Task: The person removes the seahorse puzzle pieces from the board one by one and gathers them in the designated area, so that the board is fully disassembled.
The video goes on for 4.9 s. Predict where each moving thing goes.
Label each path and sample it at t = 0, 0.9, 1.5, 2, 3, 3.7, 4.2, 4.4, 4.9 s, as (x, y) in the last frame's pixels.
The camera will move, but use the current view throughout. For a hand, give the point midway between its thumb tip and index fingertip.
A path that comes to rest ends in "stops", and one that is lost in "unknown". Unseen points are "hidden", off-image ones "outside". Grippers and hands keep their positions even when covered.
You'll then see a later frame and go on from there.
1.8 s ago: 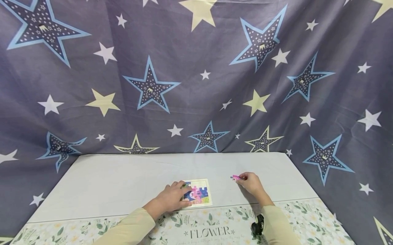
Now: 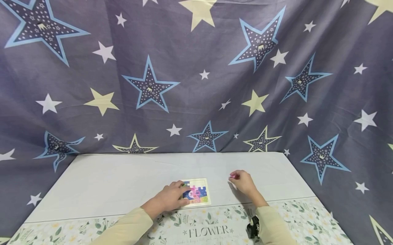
right hand: (226, 177) (199, 181) (188, 185) (185, 187) (186, 186) (185, 185) (187, 183) (187, 182) (190, 181)

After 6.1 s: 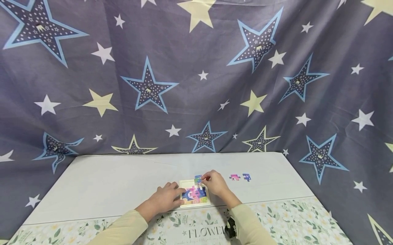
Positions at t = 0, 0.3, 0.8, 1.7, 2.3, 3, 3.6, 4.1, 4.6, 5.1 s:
green and blue corner puzzle piece: (198, 179) (201, 179) (206, 178) (215, 179) (219, 179) stops
right hand: (198, 180) (201, 180) (206, 179) (214, 180) (219, 180) stops

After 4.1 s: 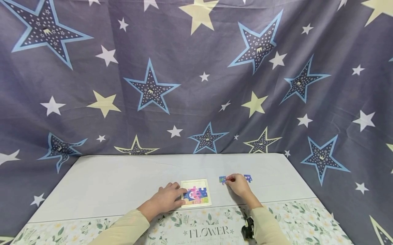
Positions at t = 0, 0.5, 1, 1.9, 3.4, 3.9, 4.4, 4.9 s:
left hand: (183, 196) (183, 196) (183, 196) (183, 196) (193, 199) stops
right hand: (222, 180) (222, 181) (222, 181) (215, 183) (199, 191) stops

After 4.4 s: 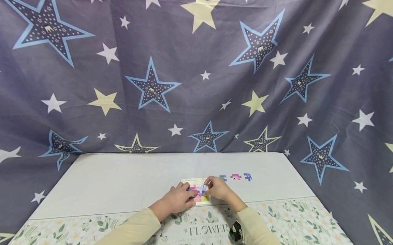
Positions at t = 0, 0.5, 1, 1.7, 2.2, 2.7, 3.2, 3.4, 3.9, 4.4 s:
blue puzzle piece with pink corner: (203, 190) (202, 190) (202, 190) (202, 189) (202, 186) (209, 184) (217, 184) (220, 184) (225, 183) (231, 182)
right hand: (200, 189) (201, 188) (201, 188) (202, 186) (203, 183) (208, 181) (216, 181) (218, 181) (224, 179) (230, 179)

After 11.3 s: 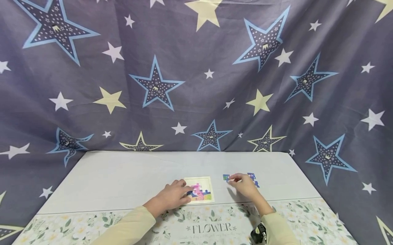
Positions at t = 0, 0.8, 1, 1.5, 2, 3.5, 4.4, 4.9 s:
right hand: (225, 180) (199, 188) (198, 189) stops

